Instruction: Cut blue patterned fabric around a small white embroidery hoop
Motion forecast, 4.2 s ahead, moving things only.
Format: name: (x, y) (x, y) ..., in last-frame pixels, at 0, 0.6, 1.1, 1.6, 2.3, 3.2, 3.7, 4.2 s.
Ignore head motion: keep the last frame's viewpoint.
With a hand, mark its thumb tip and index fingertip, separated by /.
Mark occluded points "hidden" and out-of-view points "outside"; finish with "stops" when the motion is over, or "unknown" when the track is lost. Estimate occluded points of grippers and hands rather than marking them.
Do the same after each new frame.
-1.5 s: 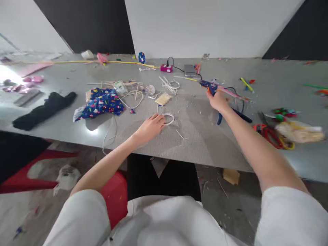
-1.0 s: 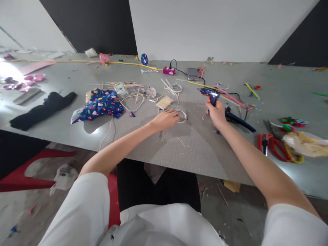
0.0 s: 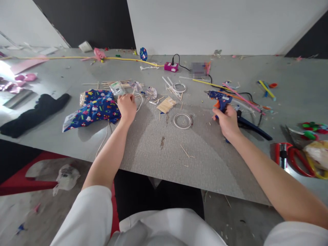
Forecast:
blue patterned fabric: (94, 109) (94, 109) (94, 109) (94, 109) (94, 109) hidden hidden (100, 75)
blue hot glue gun: (221, 100) (220, 100) (221, 100) (220, 100) (219, 100) (219, 100) (214, 102) (208, 105)
miniature blue fabric parasol: (135, 88) (160, 90) (132, 72) (131, 82) (130, 91) stops
left hand: (132, 96)/(135, 99) (154, 100)/(158, 103) (132, 90)/(135, 89) unknown

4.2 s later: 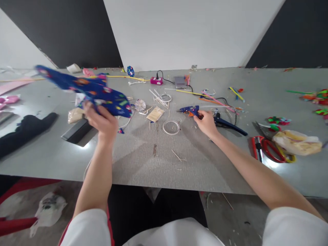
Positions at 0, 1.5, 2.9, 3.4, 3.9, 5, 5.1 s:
blue patterned fabric: (90, 92) (152, 116) (157, 121) (164, 123) (163, 122) (173, 146) (172, 147)
small white embroidery hoop: (171, 128) (171, 128) (187, 118) (192, 116) stops
left hand: (99, 107)/(94, 98) (156, 121)/(159, 120) (151, 119)/(152, 118) (155, 123)/(156, 121) (160, 123)/(160, 121) (165, 134)/(165, 129) (164, 132)/(163, 130)
right hand: (194, 117)/(196, 113) (174, 87)/(185, 78) (191, 125)/(188, 124) (196, 121)/(193, 120) (197, 123)/(192, 120) (192, 135)/(191, 140) (192, 135)/(192, 140)

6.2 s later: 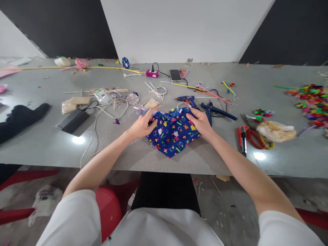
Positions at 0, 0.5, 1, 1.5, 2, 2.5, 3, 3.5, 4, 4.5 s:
blue patterned fabric: (172, 131) (170, 139) (171, 141) (169, 138) (169, 138) (167, 138) stops
small white embroidery hoop: (184, 107) (184, 107) (184, 107) (184, 107) (184, 107) (186, 108) (169, 119) (169, 121) (169, 123) (169, 124)
left hand: (158, 120)/(161, 108) (165, 123)/(166, 118) (173, 142)/(173, 139) (164, 119)/(156, 127) (163, 117)/(165, 123) (159, 116)/(162, 118) (161, 115)/(169, 120) (163, 116)/(166, 114) (165, 118)/(169, 115) (166, 119)/(168, 120)
right hand: (186, 115)/(183, 113) (187, 127)/(189, 130) (182, 123)/(181, 125) (183, 117)/(181, 116) (185, 116)/(181, 114) (187, 113)/(187, 114) (172, 131)/(166, 130) (172, 129)/(172, 120) (178, 121)/(178, 114) (177, 123)/(176, 118)

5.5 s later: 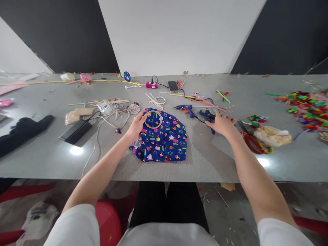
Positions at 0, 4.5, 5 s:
left hand: (148, 114)/(150, 112) (143, 110)/(145, 112) (145, 114)/(149, 113)

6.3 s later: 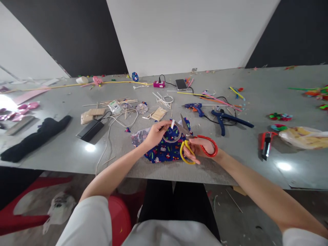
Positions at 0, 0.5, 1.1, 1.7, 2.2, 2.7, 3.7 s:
small white embroidery hoop: (172, 133) (173, 134) (172, 133) (170, 133) (172, 132) (166, 128) (164, 126)
red and yellow scissors: (191, 139) (189, 138) (196, 136) (183, 122) (195, 113) (208, 109) (215, 105)
left hand: (169, 125)/(174, 125) (172, 125)/(175, 131) (172, 124)/(171, 131) (172, 129)/(173, 132) (171, 129)/(177, 126) (165, 123)/(168, 118) (162, 121)/(164, 114)
right hand: (188, 140)/(191, 155) (186, 140)/(188, 155) (193, 133)/(193, 143) (172, 131)/(176, 127) (180, 120)/(186, 119) (201, 112)/(202, 113) (208, 110)/(208, 109)

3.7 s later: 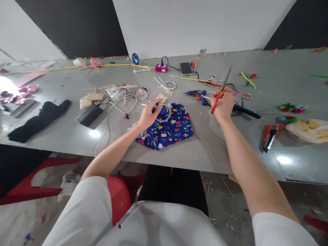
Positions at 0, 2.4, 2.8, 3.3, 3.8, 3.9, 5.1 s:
blue patterned fabric: (167, 128) (164, 122) (158, 123) (157, 121) (155, 123) stops
small white embroidery hoop: (163, 113) (155, 101) (154, 100) stops
red and yellow scissors: (221, 92) (195, 107) (175, 124) (173, 127) stops
left hand: (161, 107)/(164, 101) (149, 96)/(151, 92) (149, 95)/(150, 89) (146, 93)/(146, 86) stops
right hand: (213, 97)/(213, 97) (186, 106)/(184, 113) (175, 118)/(170, 134) (171, 121)/(168, 141) (171, 121)/(170, 141) (171, 120)/(170, 140) (171, 118)/(175, 138)

